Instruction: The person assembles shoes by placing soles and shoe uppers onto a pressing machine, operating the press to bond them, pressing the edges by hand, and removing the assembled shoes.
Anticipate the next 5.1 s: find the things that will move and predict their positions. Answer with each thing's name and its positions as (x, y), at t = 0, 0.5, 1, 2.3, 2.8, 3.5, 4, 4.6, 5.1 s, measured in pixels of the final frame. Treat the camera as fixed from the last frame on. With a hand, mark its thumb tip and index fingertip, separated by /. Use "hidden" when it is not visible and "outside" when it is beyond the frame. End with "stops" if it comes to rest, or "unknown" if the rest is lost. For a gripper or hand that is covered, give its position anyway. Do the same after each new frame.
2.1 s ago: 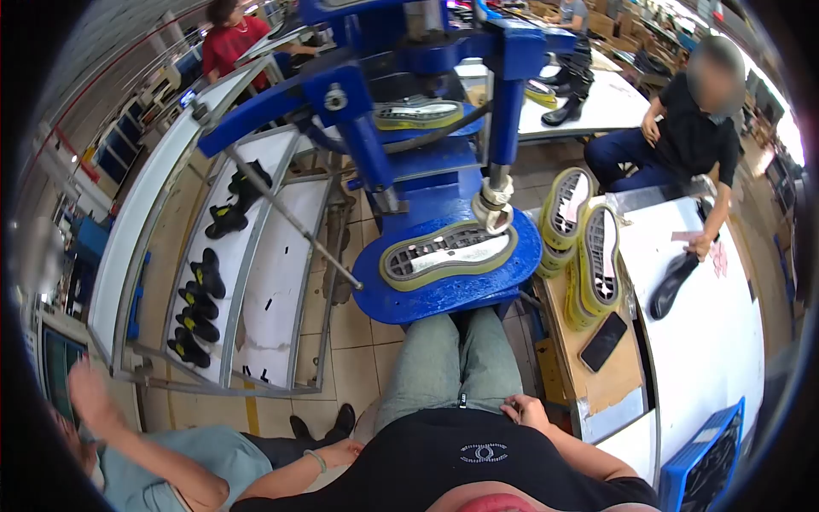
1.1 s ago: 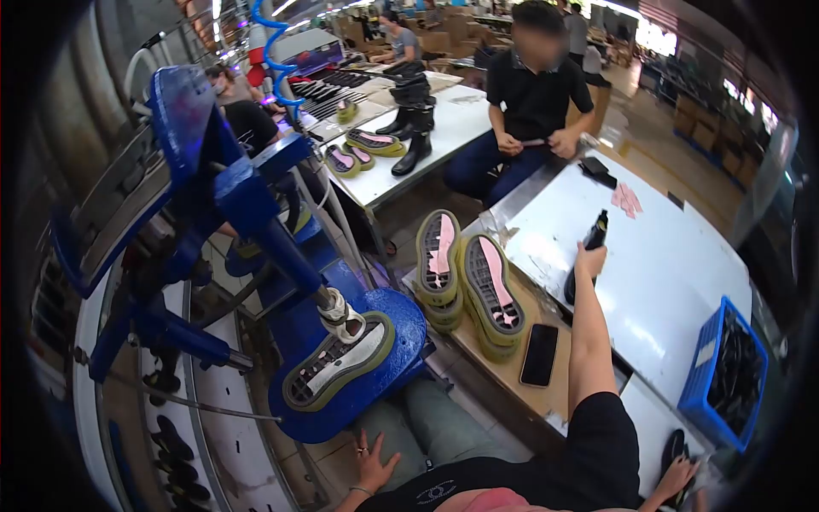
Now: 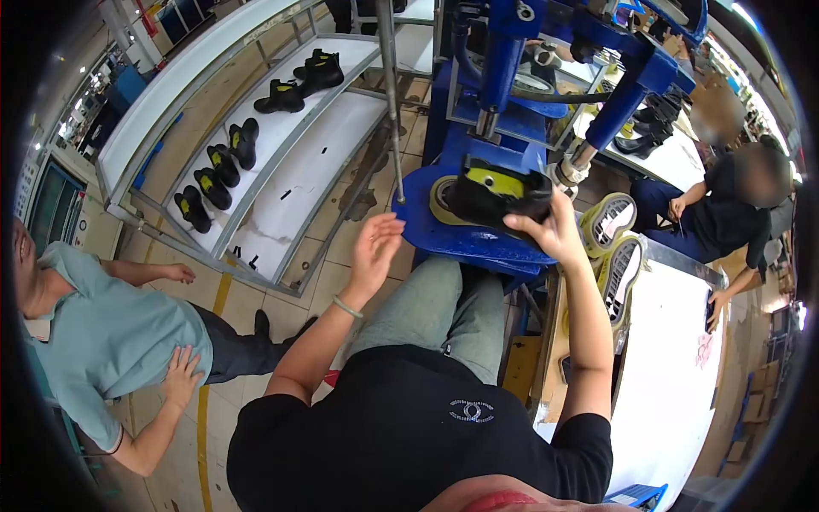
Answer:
black ankle boot upper: (496, 196) (485, 186) (497, 194) (503, 193) (499, 213) (506, 199) (501, 205) (507, 197) (509, 193)
left hand: (397, 237)/(393, 219) (462, 206)/(445, 167) (464, 210)/(449, 175) (460, 206)/(446, 174) (484, 262)/(470, 214) (468, 241)/(461, 198) (453, 240)/(444, 210) (456, 252)/(435, 189) (446, 242)/(437, 182)
right hand: (508, 224)/(520, 184) (513, 226)/(536, 185) (547, 230)/(564, 200) (538, 287)/(570, 252) (517, 257)/(540, 216) (535, 221)/(562, 200) (544, 199)/(552, 177) (546, 201)/(558, 183) (554, 207)/(579, 192)

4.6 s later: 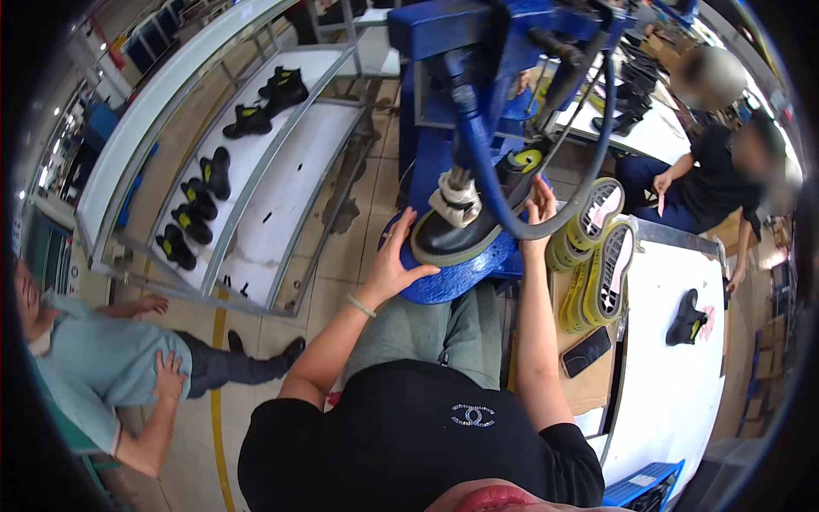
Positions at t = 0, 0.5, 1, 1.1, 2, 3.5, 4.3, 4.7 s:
blue swivelling press platform: (473, 233) (474, 230) (476, 230) (475, 230) (448, 226) (462, 231) (470, 228) (473, 225)
thin silver marking pen: hidden hidden hidden hidden (550, 209) (502, 261) (532, 271) (531, 273)
left hand: (438, 270)/(409, 208) (427, 261)/(410, 199) (401, 212)/(410, 200) (400, 212)/(410, 202) (393, 204)/(391, 197) (419, 260)/(413, 241) (439, 259)/(426, 222) (424, 151)/(433, 133)
right hand: (528, 202)/(539, 181) (537, 207)/(562, 188) (575, 247)/(582, 215) (576, 250)/(581, 218) (551, 211)/(548, 206) (506, 267)/(504, 259) (534, 283)/(533, 272) (532, 285)/(532, 273)

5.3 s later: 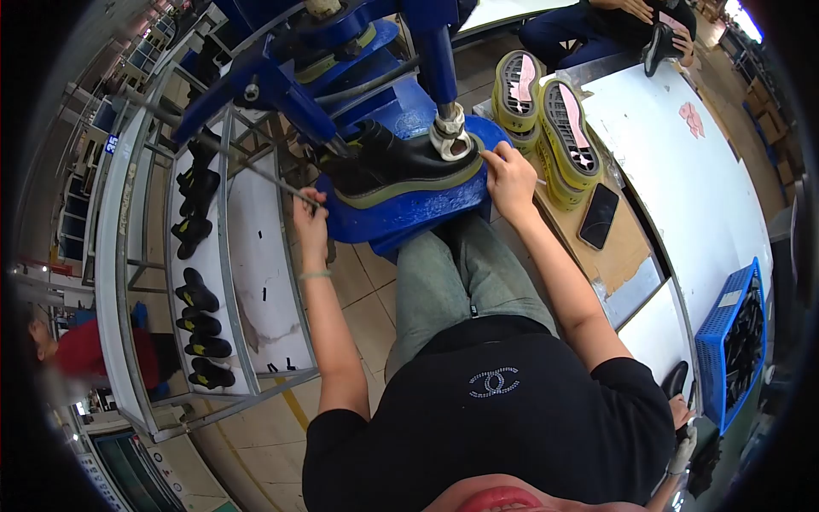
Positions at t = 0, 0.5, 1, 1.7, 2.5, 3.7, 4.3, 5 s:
black ankle boot upper: (390, 160) (390, 160) (390, 160) (390, 160) (416, 167) (319, 314) (199, 270) (201, 267)
thin silver marking pen: (485, 154) (446, 148) (437, 179) (475, 202) (479, 198) (473, 171) (488, 201) (482, 209)
left hand: (326, 212)/(317, 192) (393, 295)/(376, 261) (445, 314)/(428, 251) (508, 285)/(484, 218) (375, 125)/(387, 114) (275, 294)/(284, 296) (193, 254)/(190, 253) (332, 259)/(340, 263)
right hand: (490, 166)/(484, 157) (449, 155)/(444, 148) (446, 182)/(438, 178) (485, 210)/(473, 200) (489, 182)/(467, 174) stops

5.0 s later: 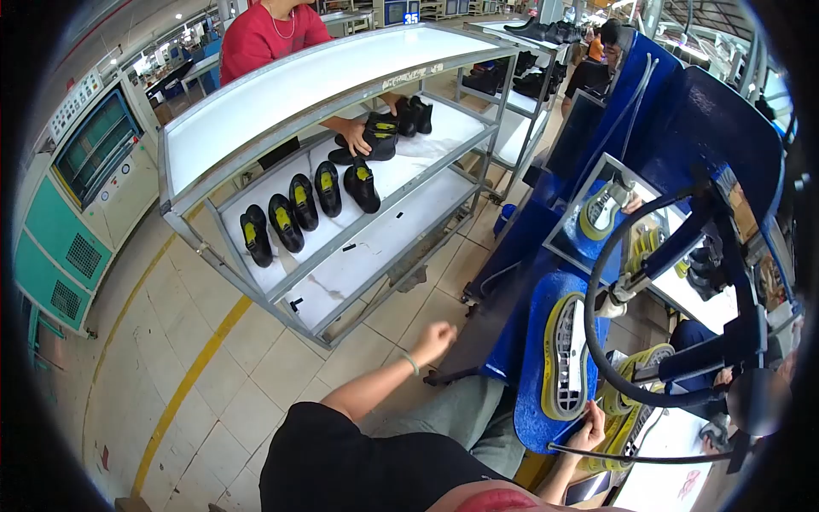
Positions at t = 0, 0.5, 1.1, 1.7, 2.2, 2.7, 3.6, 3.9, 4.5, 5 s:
left hand: (454, 329)/(453, 335) (479, 414)/(484, 385) stops

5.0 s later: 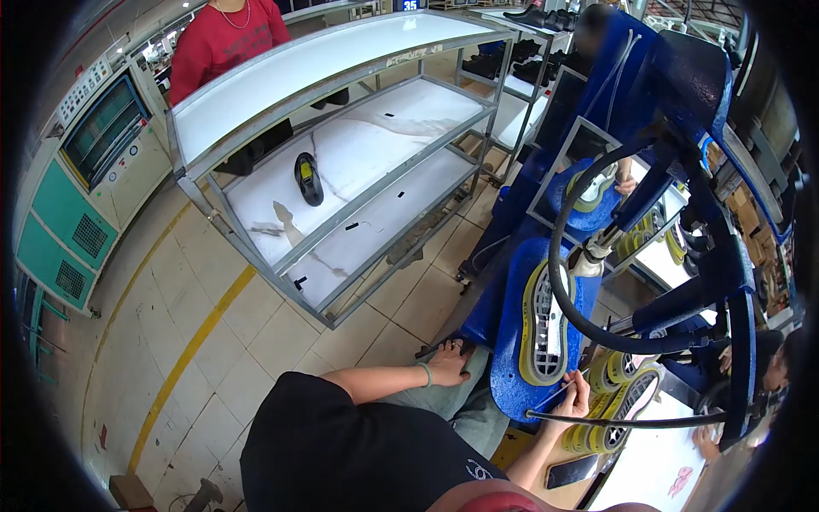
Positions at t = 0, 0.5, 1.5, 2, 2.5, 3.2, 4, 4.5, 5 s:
black ankle boot upper: hidden hidden (656, 448) (650, 450) (657, 471) (558, 323) (558, 303) stops
thin silver marking pen: (557, 393) (561, 395) hidden hidden hidden (582, 296) hidden hidden hidden
left hand: (467, 376)/(473, 347) (468, 375)/(473, 347) (466, 379)/(471, 362) (512, 393)/(518, 390) (472, 331)/(470, 333) (460, 262)/(460, 259) (526, 308)/(527, 272) stops
right hand: (575, 382)/(578, 371) (580, 384)/(585, 374) (652, 446)/(650, 465) (667, 442)/(657, 454) (666, 474)/(670, 469) (544, 336)/(565, 303) (582, 339)/(594, 330) (576, 357)/(597, 329) (575, 360)/(601, 327)

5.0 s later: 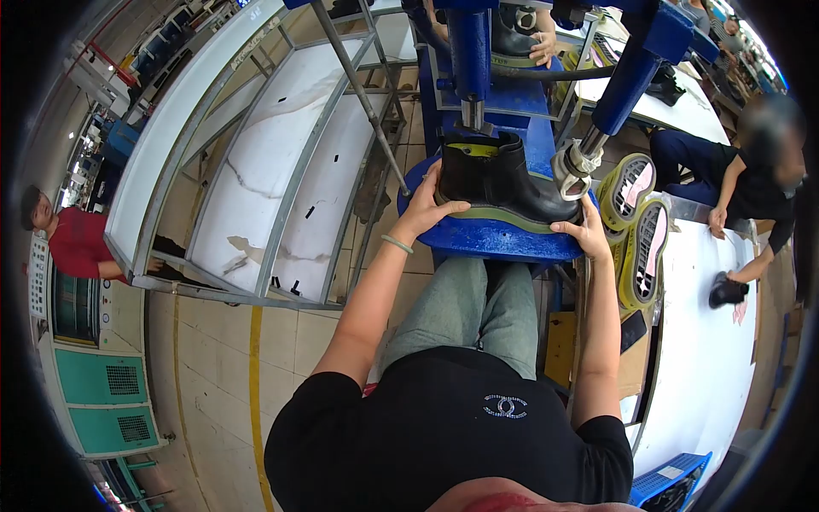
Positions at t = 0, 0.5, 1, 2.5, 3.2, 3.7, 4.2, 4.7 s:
black ankle boot upper: (499, 182) (503, 182) (513, 181) (507, 184) (519, 195) (521, 195) stops
blue swivelling press platform: (493, 218) (498, 212) (509, 207) (500, 215) (509, 215) (505, 221) (510, 217) (510, 216)
left hand: (469, 204)/(455, 163) (466, 199)/(456, 157) (478, 185)/(447, 146) (476, 181)/(459, 137) (501, 244)/(496, 211) (504, 263)/(478, 213) (486, 247)/(468, 200) (484, 253)/(464, 205)
right hand: (554, 230)/(564, 181) (549, 241)/(573, 192) (539, 251)/(567, 212) (536, 250)/(567, 213) (529, 279)/(561, 238) (539, 234)/(552, 202) (531, 238)/(549, 211) (560, 200)/(577, 180)

